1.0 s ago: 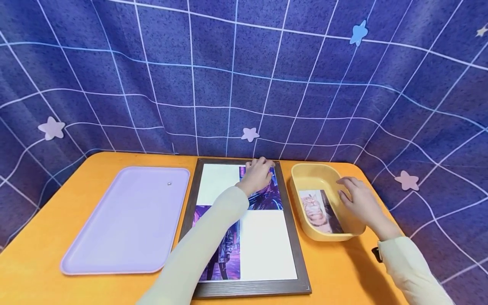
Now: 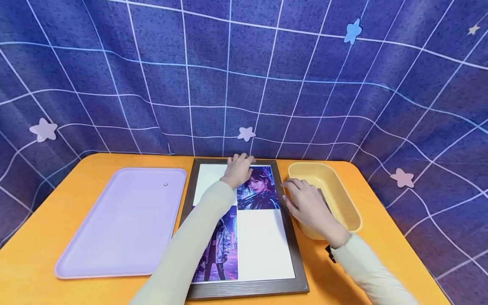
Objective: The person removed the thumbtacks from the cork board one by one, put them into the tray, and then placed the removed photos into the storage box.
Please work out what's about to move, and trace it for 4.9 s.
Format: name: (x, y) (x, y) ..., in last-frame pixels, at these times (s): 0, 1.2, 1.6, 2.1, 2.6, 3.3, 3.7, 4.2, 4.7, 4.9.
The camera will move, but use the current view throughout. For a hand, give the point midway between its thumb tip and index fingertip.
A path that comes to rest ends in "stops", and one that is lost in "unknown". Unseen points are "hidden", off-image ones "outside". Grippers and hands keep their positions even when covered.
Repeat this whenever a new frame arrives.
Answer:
right hand: (278, 191) (261, 200) stops

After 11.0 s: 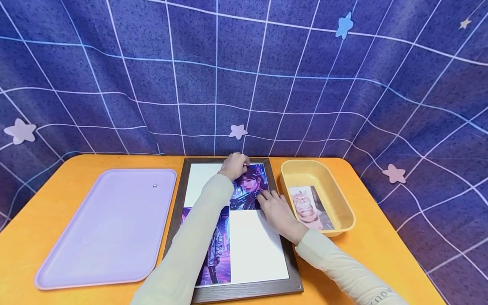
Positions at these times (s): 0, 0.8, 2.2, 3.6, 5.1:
small metal thumbtack: (246, 166) (246, 162) (205, 167) (156, 181) hidden
left hand: (242, 166) (242, 163) (201, 168) (152, 183) (171, 171)

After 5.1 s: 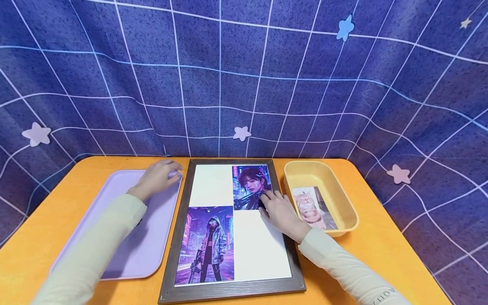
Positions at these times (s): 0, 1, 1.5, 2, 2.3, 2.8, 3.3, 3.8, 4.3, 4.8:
left hand: (176, 172) (215, 176) (229, 172) (234, 170) stops
right hand: (255, 203) (255, 202) (255, 203) (255, 202) (255, 203) (255, 203) (255, 203) (255, 203) (257, 202) (266, 193)

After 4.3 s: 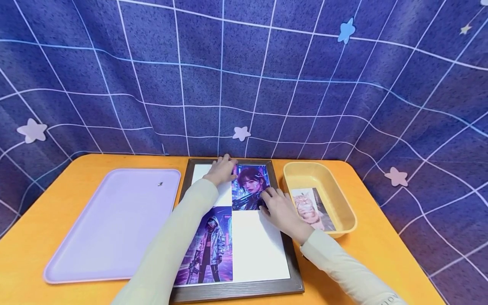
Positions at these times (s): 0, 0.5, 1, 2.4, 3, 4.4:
purple cyberpunk close-up portrait photo: (251, 186) (251, 186) (252, 185) (251, 183) (252, 184) (251, 169)
left hand: (232, 169) (232, 170) (232, 169) (230, 164) (234, 161) (238, 143)
right hand: (256, 202) (265, 193) (291, 187) (335, 194) stops

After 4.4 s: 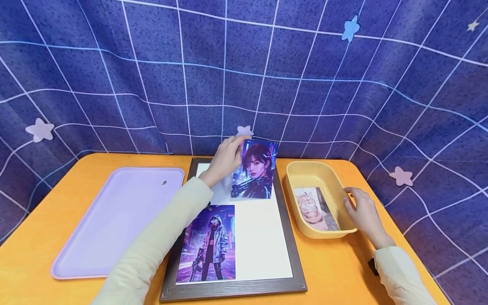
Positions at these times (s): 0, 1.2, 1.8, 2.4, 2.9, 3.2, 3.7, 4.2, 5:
purple cyberpunk close-up portrait photo: (254, 169) (273, 154) (296, 157) (315, 168) (318, 177) (316, 185) (317, 197) (316, 201) (317, 205)
left hand: (241, 142) (256, 124) (279, 127) (295, 139) (298, 148) (296, 156) (297, 169) (294, 178) (293, 177)

